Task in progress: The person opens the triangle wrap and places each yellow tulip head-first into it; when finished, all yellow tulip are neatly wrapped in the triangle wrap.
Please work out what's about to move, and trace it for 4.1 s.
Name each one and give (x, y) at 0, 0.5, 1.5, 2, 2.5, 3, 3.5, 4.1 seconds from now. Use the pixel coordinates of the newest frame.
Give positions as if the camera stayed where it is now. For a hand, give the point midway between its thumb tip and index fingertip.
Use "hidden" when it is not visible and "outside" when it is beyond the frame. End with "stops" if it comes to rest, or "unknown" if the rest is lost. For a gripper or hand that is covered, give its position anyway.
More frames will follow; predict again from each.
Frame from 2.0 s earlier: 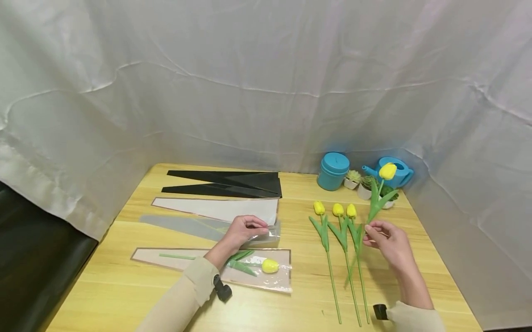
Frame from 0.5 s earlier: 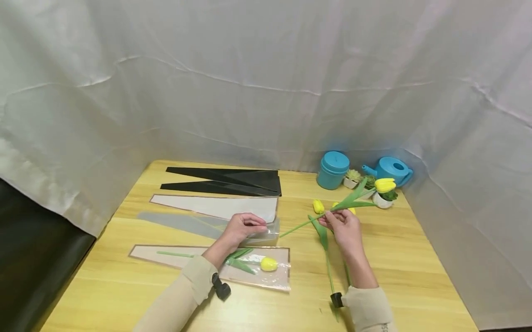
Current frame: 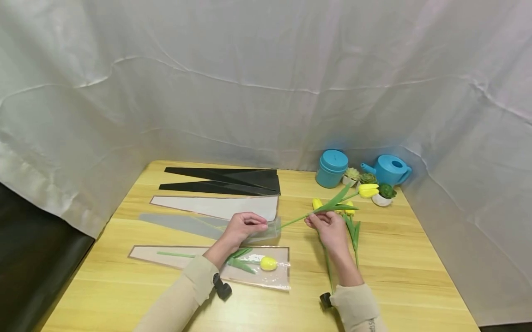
yellow tulip: (316, 211) (304, 217) (290, 219) (288, 228) stops
right hand: (312, 214) (301, 219) (287, 223) (297, 223) (331, 207) (323, 215) (321, 221) (324, 221)

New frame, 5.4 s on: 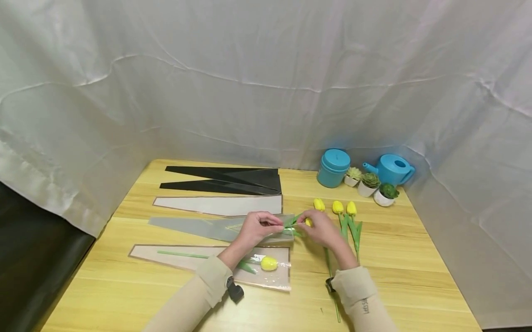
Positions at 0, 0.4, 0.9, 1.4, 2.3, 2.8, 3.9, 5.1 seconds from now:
yellow tulip: (267, 231) (263, 232) (263, 232) (260, 231) (259, 227) (255, 228) (254, 228) (241, 229)
left hand: (284, 226) (286, 226) (285, 226) (285, 224) (287, 221) (289, 223) (269, 223) (270, 222)

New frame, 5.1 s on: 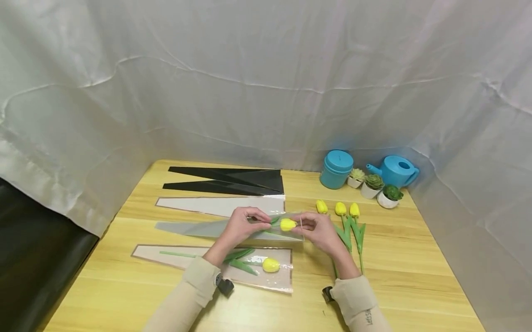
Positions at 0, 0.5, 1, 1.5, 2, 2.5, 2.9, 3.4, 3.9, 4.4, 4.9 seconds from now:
yellow tulip: (243, 231) (241, 231) (238, 231) (232, 235) stops
gray triangular wrap: (233, 229) (232, 229) (230, 229) (223, 234) stops
left hand: (272, 223) (272, 222) (270, 223) (265, 225) (266, 231) (266, 234) (266, 235) (264, 229) (267, 203) (278, 204) (278, 208)
right hand: (292, 225) (290, 225) (290, 226) (296, 228) (296, 230) (296, 230) (296, 230) (307, 227) (353, 229) (371, 246) (363, 253)

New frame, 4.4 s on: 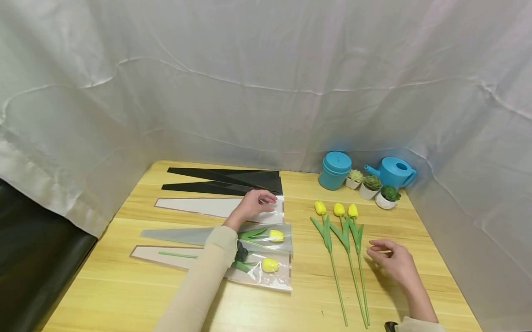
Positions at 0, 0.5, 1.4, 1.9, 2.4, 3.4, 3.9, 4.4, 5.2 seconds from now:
yellow tulip: (358, 255) (358, 255) (358, 255) (358, 255) (357, 253) (365, 241) (367, 226) (366, 213) (340, 197)
right hand: (369, 246) (362, 254) (360, 257) (359, 257) (359, 259) (367, 243) (366, 228) (361, 214) (338, 197)

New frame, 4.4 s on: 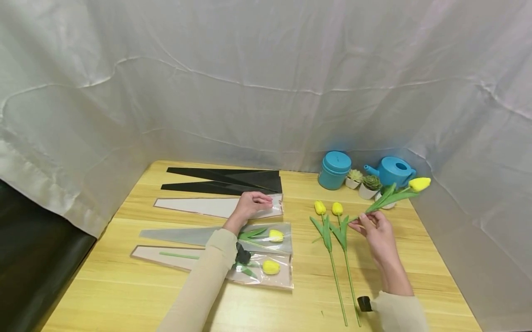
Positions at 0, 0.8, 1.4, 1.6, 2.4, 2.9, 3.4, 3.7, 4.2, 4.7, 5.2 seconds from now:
yellow tulip: (366, 213) (339, 197) (321, 197) (315, 197) (297, 197) (290, 199) (288, 203) (287, 206) (287, 207) (286, 208) (287, 203)
right hand: (361, 214) (338, 197) (320, 197) (313, 198) (295, 198) (290, 201) (288, 207) (309, 198) (325, 196) stops

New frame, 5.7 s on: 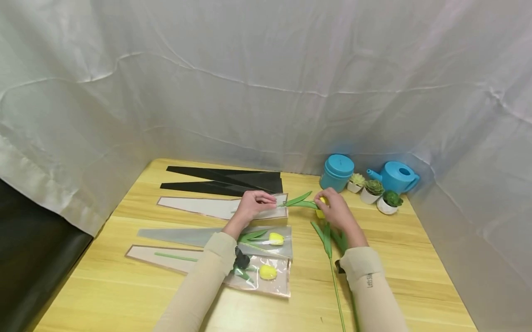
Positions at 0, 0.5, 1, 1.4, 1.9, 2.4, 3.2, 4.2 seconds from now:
yellow tulip: (282, 205) (267, 208) (259, 208) (259, 209) (257, 210) (254, 210) (247, 212) (247, 213)
white pink-edged triangular wrap: (226, 206) (232, 206) (235, 207) (234, 208) (232, 208) (234, 210) (237, 210) (241, 210)
right hand: (317, 201) (303, 202) (296, 203) (299, 200) (305, 201) (299, 203) (296, 206) (295, 207)

